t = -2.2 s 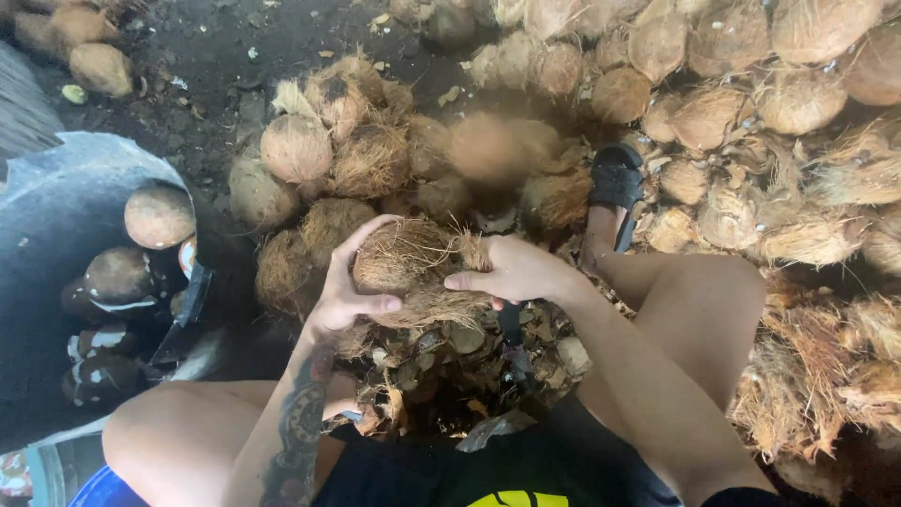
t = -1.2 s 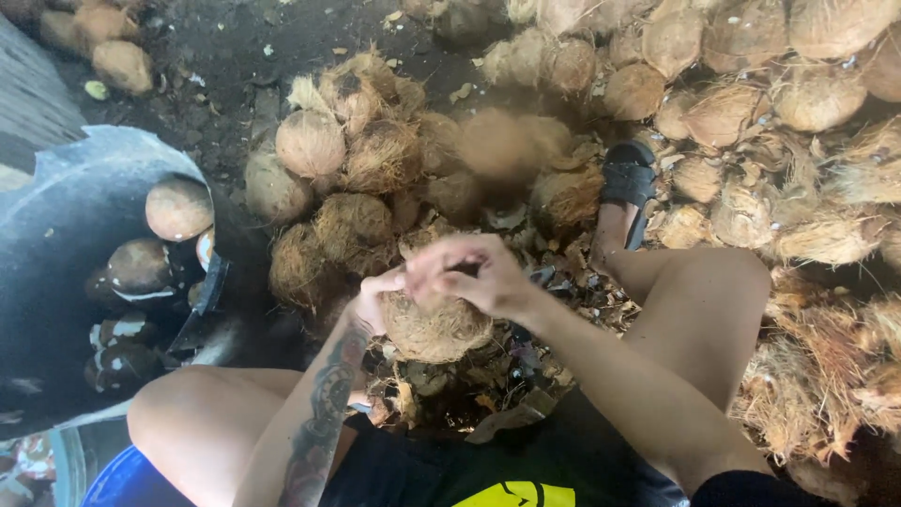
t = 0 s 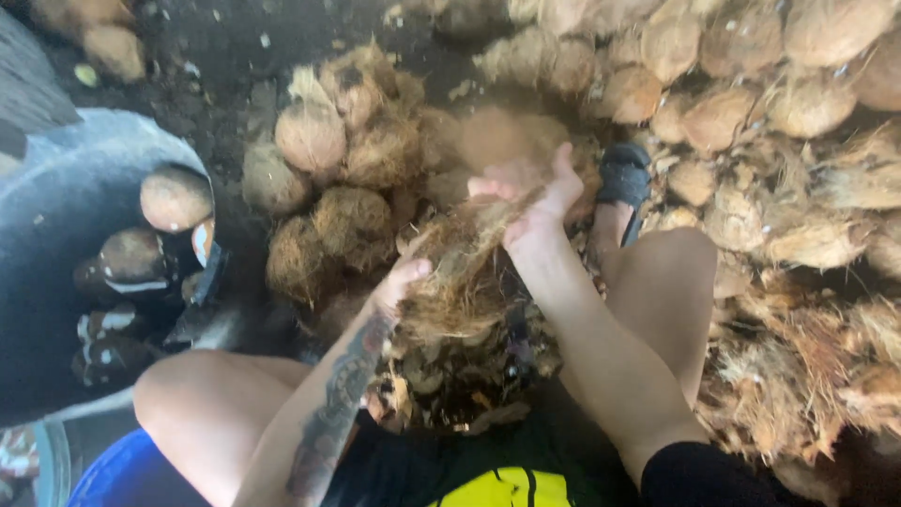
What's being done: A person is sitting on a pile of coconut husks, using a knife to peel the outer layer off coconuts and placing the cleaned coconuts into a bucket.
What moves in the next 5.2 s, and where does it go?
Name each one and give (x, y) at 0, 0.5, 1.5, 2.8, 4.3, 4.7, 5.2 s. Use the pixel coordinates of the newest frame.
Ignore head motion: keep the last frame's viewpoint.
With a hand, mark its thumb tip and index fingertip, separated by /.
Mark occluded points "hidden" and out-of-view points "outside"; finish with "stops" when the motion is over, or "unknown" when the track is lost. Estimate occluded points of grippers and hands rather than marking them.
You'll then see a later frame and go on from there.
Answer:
brown coconut: (448, 289) (435, 295) (446, 280) (485, 289) (468, 282) stops
fibrous piece of coconut husk: (479, 228) (451, 203) (501, 244) (602, 202) (558, 160) stops
left hand: (425, 263)/(427, 223) (431, 274)/(451, 233) (429, 244)/(465, 253) (468, 300)/(493, 242) (474, 316)/(457, 225) (479, 335)/(459, 245) (482, 325)/(455, 237)
right hand: (569, 142)/(532, 180) (447, 259)/(434, 165) (483, 232)/(476, 236) (659, 153)/(668, 185) (509, 217)/(511, 214) (506, 246)/(516, 244) (469, 257)/(480, 255)

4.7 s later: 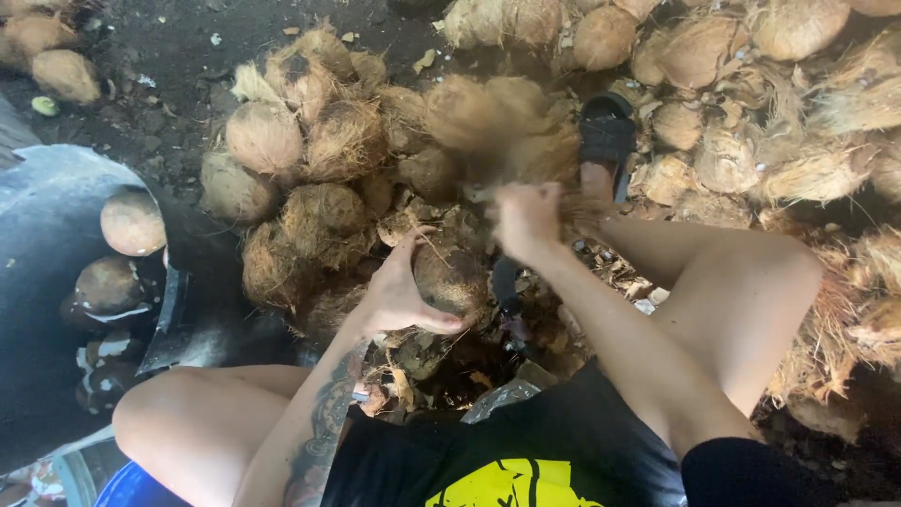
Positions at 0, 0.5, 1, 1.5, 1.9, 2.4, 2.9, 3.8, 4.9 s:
brown coconut: (449, 279) (447, 275) (447, 270) (447, 278) (434, 271) (410, 264) (409, 271) (401, 268) (411, 284)
curved knife with dark handle: (507, 300) (507, 300) (507, 300) (507, 300) (507, 300) (507, 300) (507, 300) (517, 276) (548, 345)
fibrous piece of coconut husk: (521, 130) (521, 130) (521, 130) (521, 130) (698, 146) outside hidden hidden hidden
left hand: (462, 328)/(433, 233) (464, 316)/(429, 225) (467, 311)/(424, 222) (464, 318)/(436, 242) (427, 284)/(426, 235) (380, 248)/(398, 223) (361, 258)/(392, 239) (348, 258)/(392, 241) (374, 269)/(403, 260)
right hand: (489, 223)/(499, 220) (449, 243)/(460, 238) (455, 238)/(461, 237) (448, 253)/(458, 248) (791, 103)/(759, 113) outside (854, 182)/(835, 165) (487, 290)/(526, 273) (518, 413)/(501, 408)

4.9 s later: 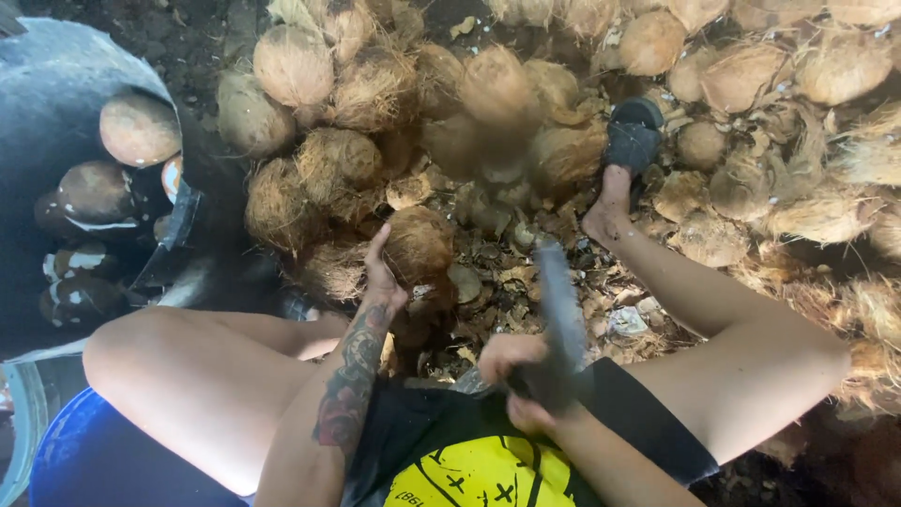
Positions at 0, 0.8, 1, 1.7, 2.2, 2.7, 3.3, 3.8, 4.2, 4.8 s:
curved knife with dark handle: (559, 324) (479, 285) (602, 308) (466, 284) (518, 280) (462, 290) (496, 303) (503, 272) (481, 276) (476, 272)
right hand: (523, 383)/(499, 377) (499, 310)/(480, 358) (588, 416)/(514, 395) (491, 342)/(489, 367) (508, 387)/(501, 379) (463, 326)/(476, 335) (474, 331)/(473, 326) (514, 265)/(482, 305) (477, 302)/(485, 320) (490, 338)/(482, 350)

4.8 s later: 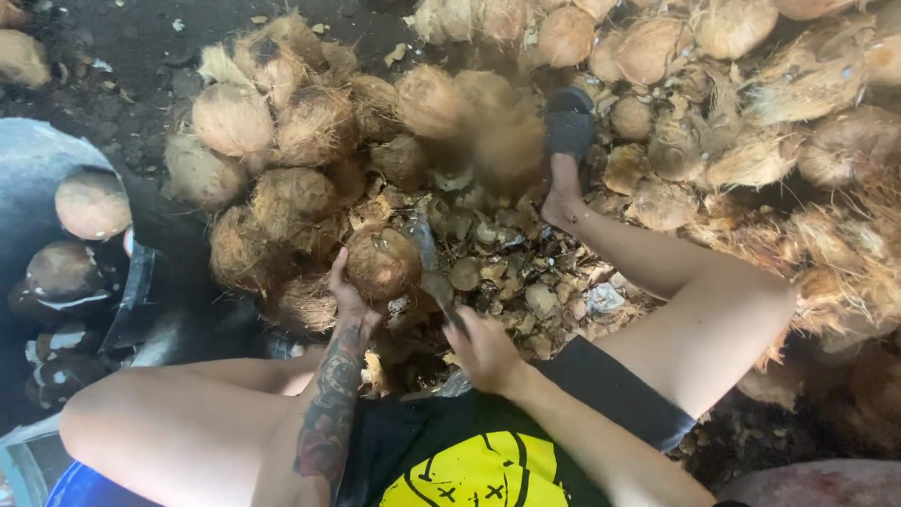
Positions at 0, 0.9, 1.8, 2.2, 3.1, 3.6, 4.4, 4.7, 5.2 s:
brown coconut: (381, 263) (374, 248) (390, 266) (390, 269) (383, 265) (398, 268) (393, 273) (402, 272) (385, 269)
curved knife with dark handle: (436, 282) (470, 285) (530, 337) (468, 268) (454, 310) (533, 336) (440, 290) (467, 272) (459, 311)
left hand: (342, 250)/(370, 239) (331, 230)/(360, 220) (350, 244)/(378, 240) (348, 241)/(373, 238) (356, 247)/(380, 236) (376, 253)/(390, 254) (368, 250)/(384, 245) (367, 254)/(387, 247) (342, 245)/(378, 241)
right hand: (458, 340)/(455, 355) (470, 307)/(477, 346) (472, 353)/(473, 353) (459, 335)/(463, 342) (457, 356)/(461, 358) (471, 356)/(484, 367) (467, 352)/(474, 357) (473, 351)/(475, 357) (460, 370)/(466, 359)

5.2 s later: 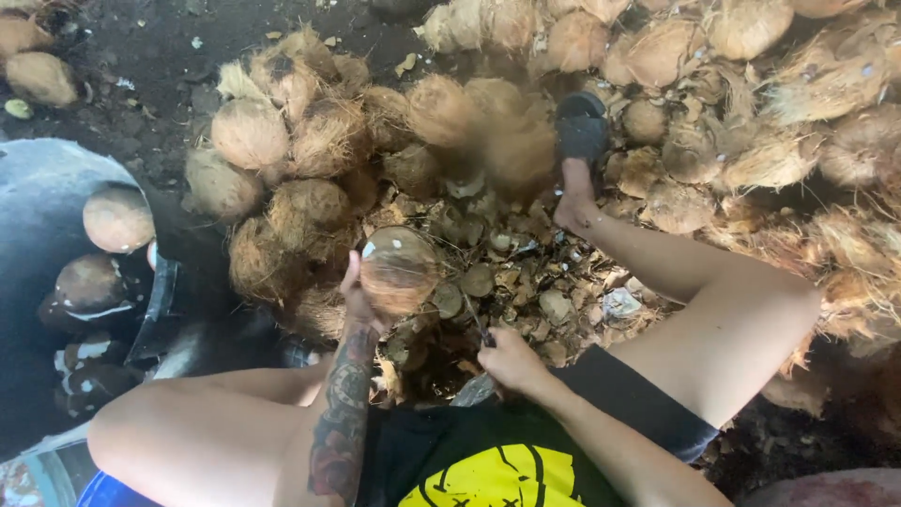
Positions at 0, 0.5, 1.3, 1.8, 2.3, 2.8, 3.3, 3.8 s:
brown coconut: (398, 272) (397, 277) (400, 277) (398, 278) (391, 273) (392, 269) (378, 261) (329, 255)
curved knife with dark handle: (473, 313) (449, 305) (471, 283) (479, 321) (445, 301) (443, 303) (440, 298) (542, 279)
left hand: (355, 250)/(390, 245) (365, 253)/(394, 252) (347, 263)/(381, 257) (356, 254)/(389, 249) (354, 254)/(384, 250) (347, 251)/(391, 242) (316, 244)/(366, 228) (272, 262)/(314, 225)
right hand: (476, 372)/(482, 360) (468, 355)/(478, 360) (486, 354)/(483, 344) (478, 363)/(488, 381) (477, 358)/(482, 368) (458, 369)/(465, 369) (462, 360)/(462, 356) (470, 400)/(477, 380)

